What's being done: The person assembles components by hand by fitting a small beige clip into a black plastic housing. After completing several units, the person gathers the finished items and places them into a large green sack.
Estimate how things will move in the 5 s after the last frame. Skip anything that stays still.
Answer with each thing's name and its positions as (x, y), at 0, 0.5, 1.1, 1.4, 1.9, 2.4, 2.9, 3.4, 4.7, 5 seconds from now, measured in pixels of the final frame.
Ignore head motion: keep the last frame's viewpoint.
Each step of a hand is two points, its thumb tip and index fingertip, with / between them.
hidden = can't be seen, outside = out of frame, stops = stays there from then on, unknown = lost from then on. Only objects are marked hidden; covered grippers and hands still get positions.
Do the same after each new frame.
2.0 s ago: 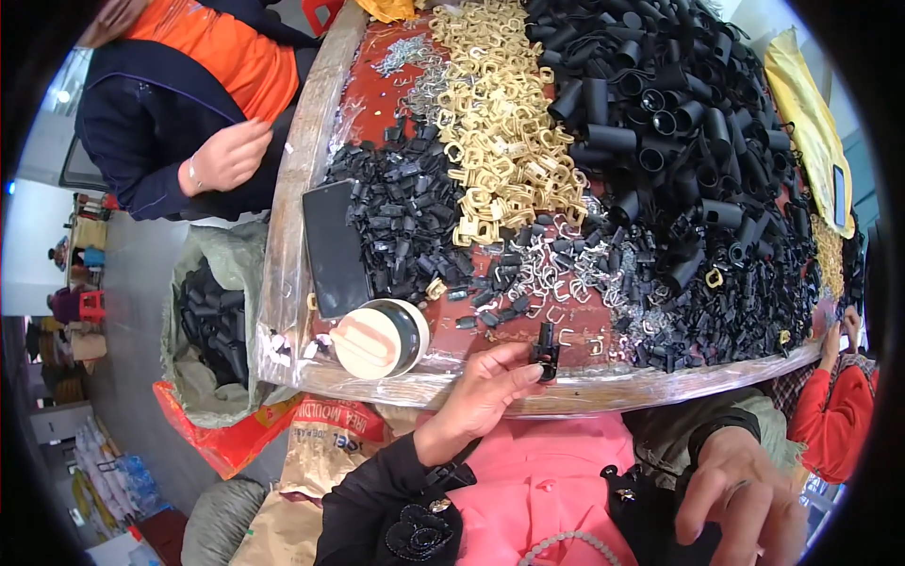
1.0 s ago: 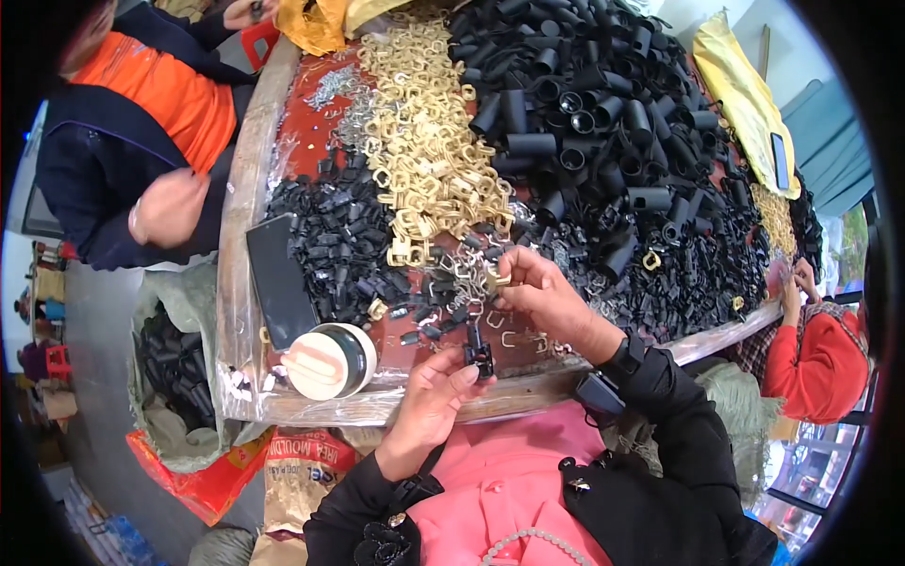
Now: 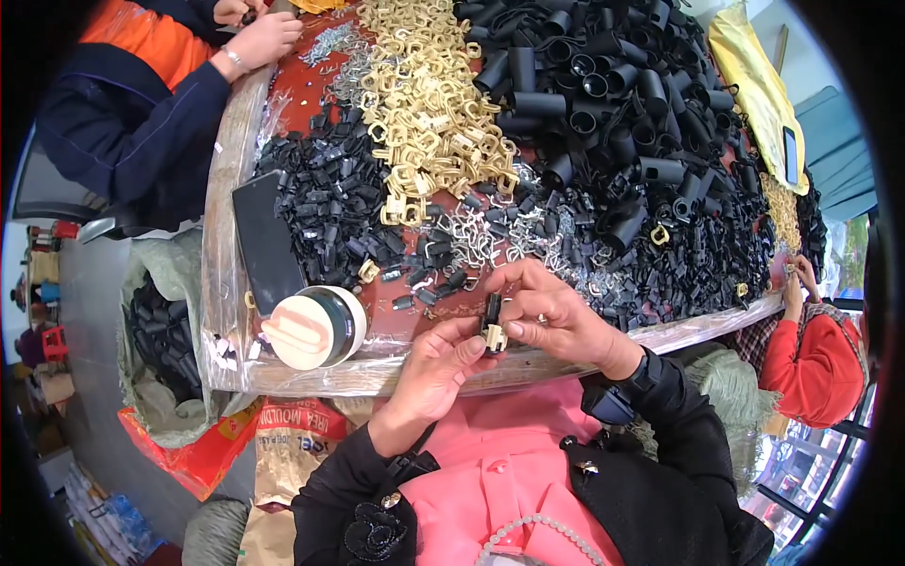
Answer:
black plastic housing: (491, 320) (455, 334) (458, 312) (489, 309) (506, 322) (497, 334) (509, 335) (500, 340) (506, 339) (491, 329)
beige plastic clip: (493, 338) (454, 347) (458, 326) (489, 322) (494, 328) (489, 339) (496, 339) (487, 337) (497, 336) hidden
small black plastic cap: hidden (453, 281) (493, 291) (505, 320) (505, 336) hidden hidden hidden hidden hidden
black plastic tube with strap: (625, 231) (625, 231) (625, 231) (625, 231) (625, 231) (624, 229) (642, 213) (695, 235) (532, 339) (519, 331)
left hand: (476, 343)/(490, 321) (445, 349)/(461, 333) (449, 330)/(460, 315) (477, 326)/(489, 308) (488, 340)/(506, 326) (488, 339)/(500, 334) (497, 348)/(501, 325) (485, 339)/(491, 320) (503, 338)/(504, 321) (506, 342)/(498, 307)
right hand: (509, 336)/(510, 329) (472, 295)/(467, 276) (495, 290)/(490, 285) (514, 329)/(505, 313) (504, 354)/(501, 323) (642, 249)/(634, 220) (649, 240)/(653, 204) (712, 219)/(673, 199) (529, 327)/(525, 305) (524, 306)/(520, 288)

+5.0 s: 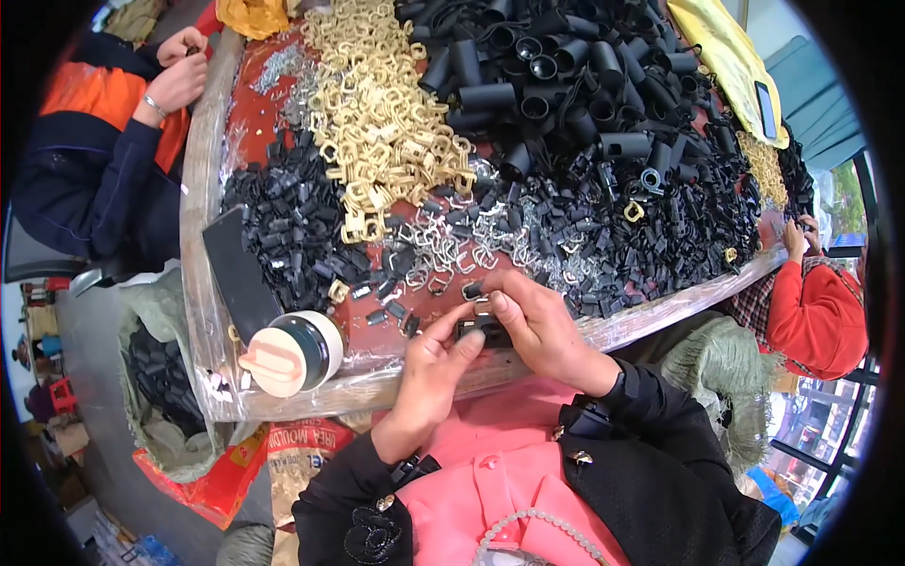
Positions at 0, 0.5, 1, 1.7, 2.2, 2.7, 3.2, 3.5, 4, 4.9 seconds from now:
black plastic tube with strap: (492, 331) (515, 353) (514, 348) hidden hidden hidden hidden hidden hidden hidden
black plastic housing: hidden hidden hidden hidden hidden (562, 160) (446, 327) (452, 334) (487, 321) (474, 308)
left hand: (484, 343)/(473, 307) (495, 356)/(466, 287) (492, 346)/(473, 294) (560, 247)/(550, 207) (551, 175)/(544, 157) (555, 176)/(552, 167) (436, 337)/(439, 315) (470, 343)/(467, 316) (506, 314)/(496, 311) (499, 308)/(495, 314)
right hand: (495, 305)/(490, 287) (547, 328)/(459, 302) (532, 316)/(481, 311) (742, 393)/(747, 387) (666, 322)/(675, 295) (582, 329)/(581, 306) (517, 302)/(514, 295) (515, 305)/(518, 299) (515, 315)/(518, 316) (517, 313)/(517, 307)

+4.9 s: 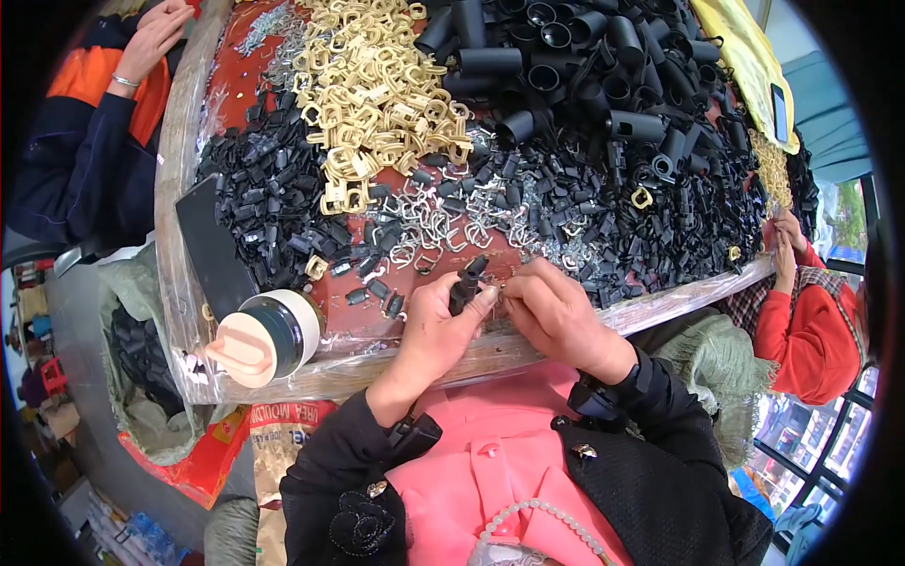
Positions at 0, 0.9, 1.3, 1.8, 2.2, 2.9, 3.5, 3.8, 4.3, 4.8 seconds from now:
black plastic housing: (464, 290) (509, 328) (488, 290) (512, 321) (513, 318) (505, 295) (505, 297) (487, 314) (461, 301) (483, 306)
small metal spring: (498, 287) (513, 284) (514, 281) (515, 277) (517, 282) (528, 274) (528, 267) (513, 286) (499, 307) hidden
left hand: (491, 292)/(486, 297) (508, 309)/(510, 303) (509, 295)/(501, 285) (510, 307)/(517, 290) (511, 306)/(516, 287) (528, 284)/(518, 280) (531, 288)/(518, 276) (515, 303)/(506, 295) (489, 308)/(491, 308) (470, 312)/(488, 289)
right hand: (510, 298)/(511, 292) (526, 287)/(516, 307) (522, 280)/(525, 291) (530, 276)/(522, 307) (532, 285)/(525, 301) (537, 278)/(536, 281) (536, 270)/(530, 258) (522, 293)/(512, 284) (505, 313)/(508, 313) (504, 325)/(506, 315)

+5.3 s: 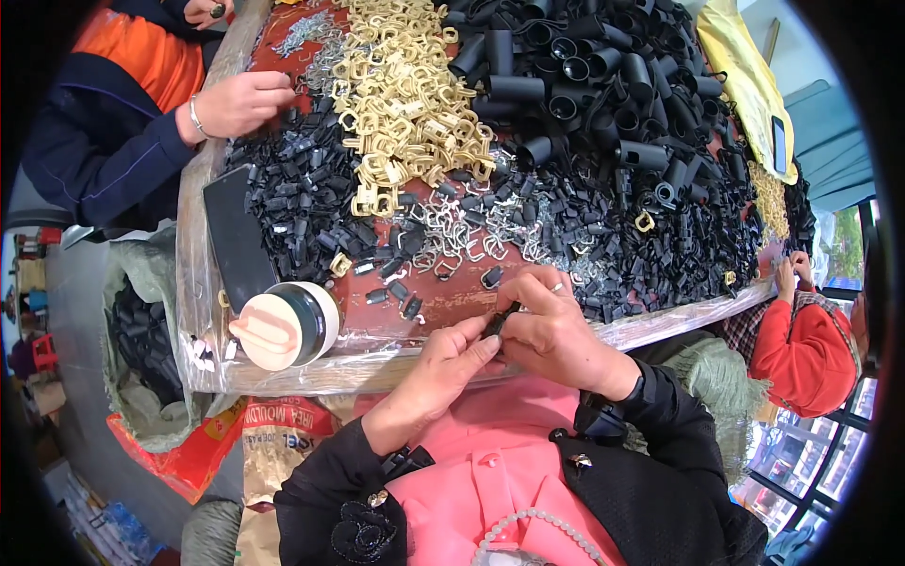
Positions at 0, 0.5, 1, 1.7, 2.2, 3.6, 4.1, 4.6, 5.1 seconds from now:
black plastic housing: (496, 325) (460, 305) (458, 300) (477, 298) (472, 302) (484, 308) (492, 315) (467, 319) (451, 303)
U-shaped metal wire clip: hidden hidden (483, 242) (494, 314) (491, 308) (490, 320) (497, 330) (473, 336) (456, 317)
left hand: (499, 336)/(509, 317) (449, 313)/(468, 299) (440, 313)/(461, 297) (457, 308)/(479, 294) (453, 310)/(479, 299) (470, 323)/(488, 306) (478, 327)/(494, 313) (459, 332)/(474, 317) (440, 322)/(458, 307)
right hand: (511, 345)/(515, 339) (498, 278)/(493, 266) (492, 253)/(495, 246) (497, 310)/(475, 289) (503, 319)/(503, 309) (502, 324)/(508, 315) (509, 328)/(514, 327) (483, 334)/(485, 306) (504, 188)/(502, 178)

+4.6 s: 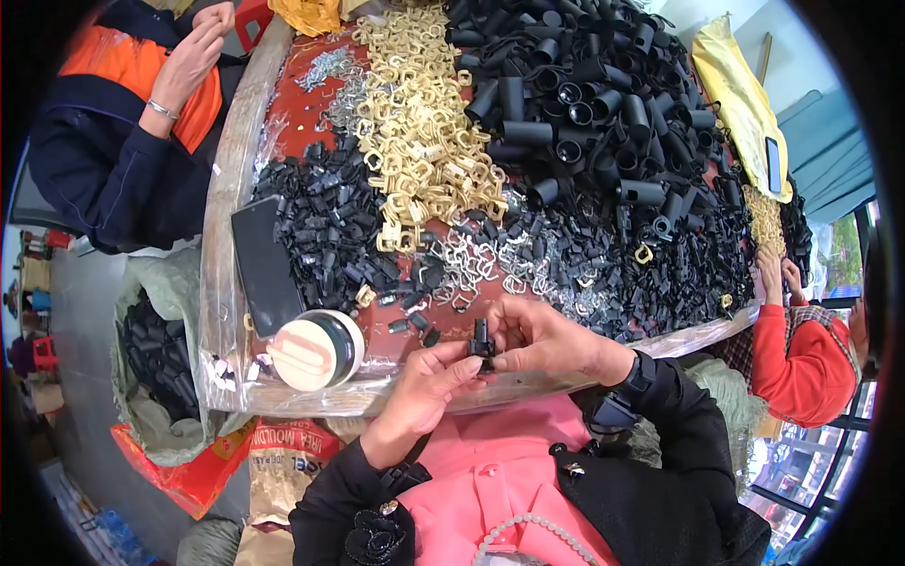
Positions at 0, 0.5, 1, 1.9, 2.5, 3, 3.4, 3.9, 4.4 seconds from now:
black plastic housing: (481, 347) (466, 333) (485, 321) (491, 336) (491, 334) (493, 333) (490, 333) (490, 334) (469, 339)
U-shaped metal wire clip: (486, 362) (471, 346) (491, 336) hidden hidden hidden hidden hidden hidden
beige plastic clip: hidden (504, 218) (502, 322) (495, 349) (494, 342) (494, 335) (491, 338) (491, 343) (468, 345)
left hand: (473, 359)/(486, 345) (456, 350)/(472, 337) (477, 338)/(490, 319) (481, 350)/(494, 336) (479, 346)/(493, 340) (471, 333)/(490, 337) (479, 337)/(494, 337) (475, 335)/(494, 341) (458, 342)/(477, 336)
right hand: (496, 360)/(497, 335) (512, 226)/(511, 217) (507, 324)/(504, 315) (507, 341)/(510, 339) (502, 335)/(502, 337) (504, 324)/(506, 328) (498, 332)/(506, 332) (498, 336)/(513, 338) (498, 297)/(499, 282)

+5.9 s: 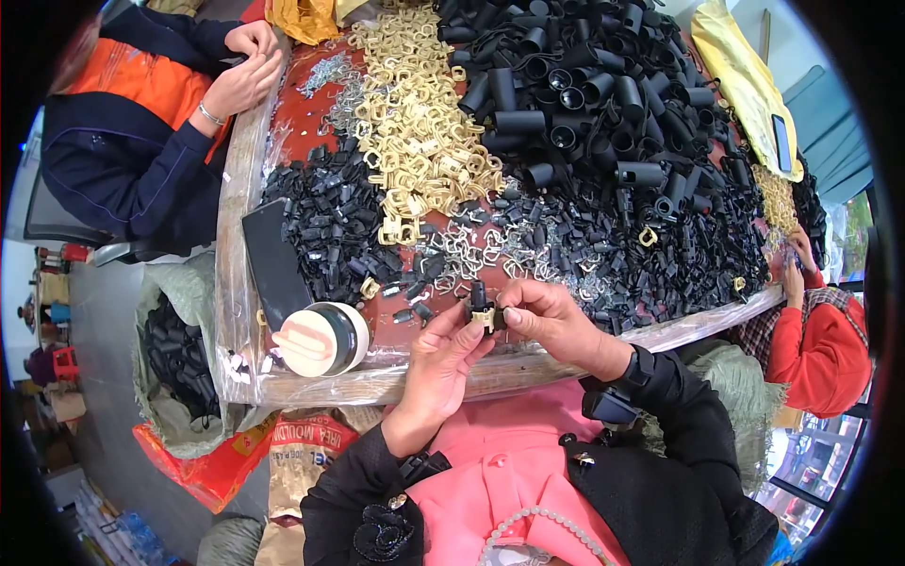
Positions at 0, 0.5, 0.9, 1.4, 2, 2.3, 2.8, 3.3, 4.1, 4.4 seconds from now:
black plastic housing: (479, 306) (480, 307) (491, 323) (481, 321) (487, 336) (491, 343) (493, 350) (493, 340) (490, 324) (491, 321)
beige plastic clip: (482, 320) (479, 321) (481, 322) (471, 327) (477, 339) (478, 345) (479, 347) (479, 340) (483, 329) (483, 327)
black plastic tube with strap: (537, 175) (537, 175) (537, 175) (537, 175) (562, 186) (597, 210) (542, 336) (573, 235) (569, 223) (569, 223)
left hand: (475, 326)/(475, 296) (480, 328)/(476, 296) (479, 333)/(486, 310) (471, 334)/(483, 322) (477, 347)/(478, 328) (477, 352)/(480, 335) (481, 353)/(484, 341) (484, 346)/(484, 333) (468, 330)/(482, 321) (470, 331)/(479, 318)
right hand: (506, 311)/(507, 320) (499, 325)/(497, 311) (498, 341)/(498, 312) (540, 201)/(539, 178) (562, 196)/(563, 164) (602, 219)/(585, 186) (550, 308)/(520, 316) (576, 270)/(572, 243) (503, 343)/(504, 324) (502, 343)/(507, 323)

